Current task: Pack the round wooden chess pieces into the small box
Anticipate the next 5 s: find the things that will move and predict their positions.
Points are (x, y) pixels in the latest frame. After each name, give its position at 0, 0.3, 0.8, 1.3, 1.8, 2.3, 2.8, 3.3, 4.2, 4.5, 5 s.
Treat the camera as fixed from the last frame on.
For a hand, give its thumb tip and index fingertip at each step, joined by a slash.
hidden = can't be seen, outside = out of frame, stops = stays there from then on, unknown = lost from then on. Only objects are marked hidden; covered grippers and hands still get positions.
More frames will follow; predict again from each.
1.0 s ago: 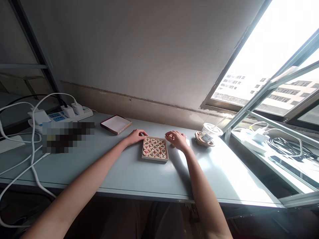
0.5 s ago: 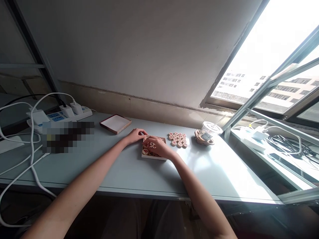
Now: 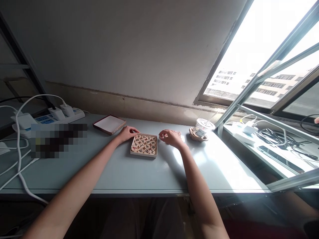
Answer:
round wooden chess piece: hidden hidden (139, 147) (164, 140) hidden hidden hidden hidden hidden hidden hidden
round wooden chess piece: hidden hidden hidden (153, 139) (154, 140) (154, 139) (156, 136) (161, 136) hidden hidden hidden
right hand: (162, 137)/(160, 137) (155, 139)/(152, 135) (141, 147)/(138, 143) (166, 142)/(163, 141) (152, 141)/(152, 140) (153, 140)/(153, 140) (156, 134)/(154, 136) (160, 136)/(160, 134) (161, 134)/(160, 134) (156, 137)/(154, 133) (149, 140)/(148, 136)

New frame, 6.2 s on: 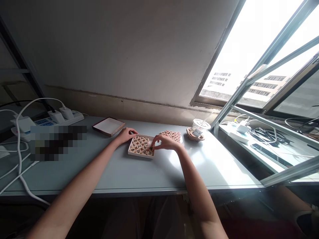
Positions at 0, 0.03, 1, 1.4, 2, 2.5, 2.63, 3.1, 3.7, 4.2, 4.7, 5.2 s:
round wooden chess piece: (152, 148) (151, 148) (161, 137) hidden hidden hidden hidden hidden hidden hidden hidden hidden
round wooden chess piece: (151, 153) (151, 153) (151, 153) (150, 149) (148, 149) (150, 143) (157, 143) (161, 141) hidden hidden hidden hidden
round wooden chess piece: hidden hidden hidden hidden hidden hidden (143, 137) (143, 137) (144, 138) (160, 133) (160, 133) hidden
right hand: (153, 148)/(152, 146) (153, 150)/(151, 147) (160, 138)/(161, 136) (149, 150)/(149, 149) (153, 142)/(151, 140) (150, 145)/(150, 142) (156, 142)/(157, 141) (159, 142)/(159, 139) (144, 140)/(144, 136) (158, 134)/(160, 130) (143, 149)/(141, 143) (147, 142)/(146, 139)

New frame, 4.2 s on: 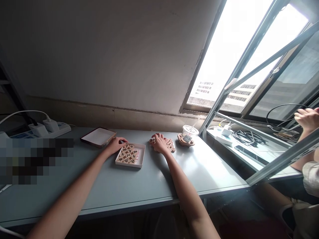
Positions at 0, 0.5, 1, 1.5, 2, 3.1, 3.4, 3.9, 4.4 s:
round wooden chess piece: (135, 152) (134, 152) (140, 148) (149, 145) hidden hidden hidden hidden hidden
round wooden chess piece: hidden hidden hidden (132, 161) hidden (132, 159) (146, 148) (152, 149) hidden
right hand: (150, 142)/(152, 137) (136, 159)/(133, 152) (139, 151)/(138, 148) (150, 145)/(148, 145) (134, 158)/(132, 154) (134, 162)/(131, 159) (145, 154)/(143, 149) (152, 151)/(150, 148) (133, 152)/(132, 147)

